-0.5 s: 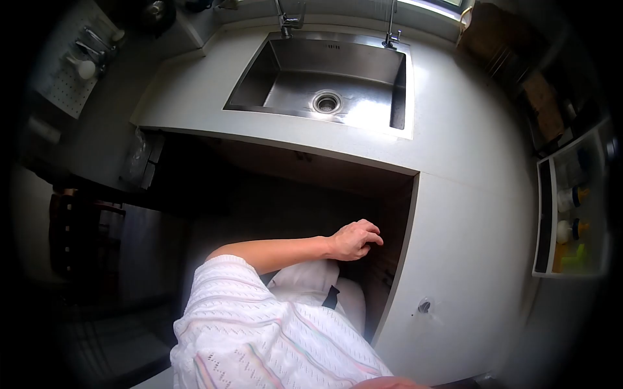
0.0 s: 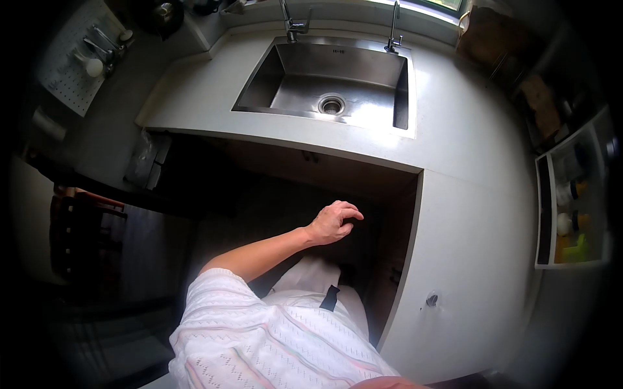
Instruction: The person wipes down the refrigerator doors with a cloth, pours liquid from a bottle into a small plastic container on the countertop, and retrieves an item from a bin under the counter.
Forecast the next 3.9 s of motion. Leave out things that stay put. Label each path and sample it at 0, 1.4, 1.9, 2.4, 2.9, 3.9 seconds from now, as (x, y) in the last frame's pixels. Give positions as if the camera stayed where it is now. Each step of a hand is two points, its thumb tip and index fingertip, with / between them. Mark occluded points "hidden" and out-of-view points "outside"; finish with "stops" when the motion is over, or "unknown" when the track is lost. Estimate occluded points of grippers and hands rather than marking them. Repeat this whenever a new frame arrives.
left hand: (350, 225)/(360, 218) (409, 239)/(401, 238) (384, 287)/(380, 284) (325, 380)/(325, 375) outside outside

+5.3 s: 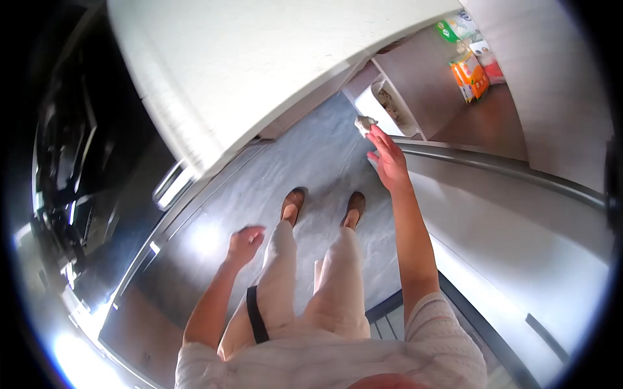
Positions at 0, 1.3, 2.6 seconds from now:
crumpled white tissue: (364, 124) (105, 344) (90, 338)
left hand: (261, 236)/(262, 229) (104, 345)/(103, 343) (87, 337)/(87, 335)
right hand: (380, 137)/(372, 127) (143, 346)/(142, 338) (113, 326)/(115, 319)

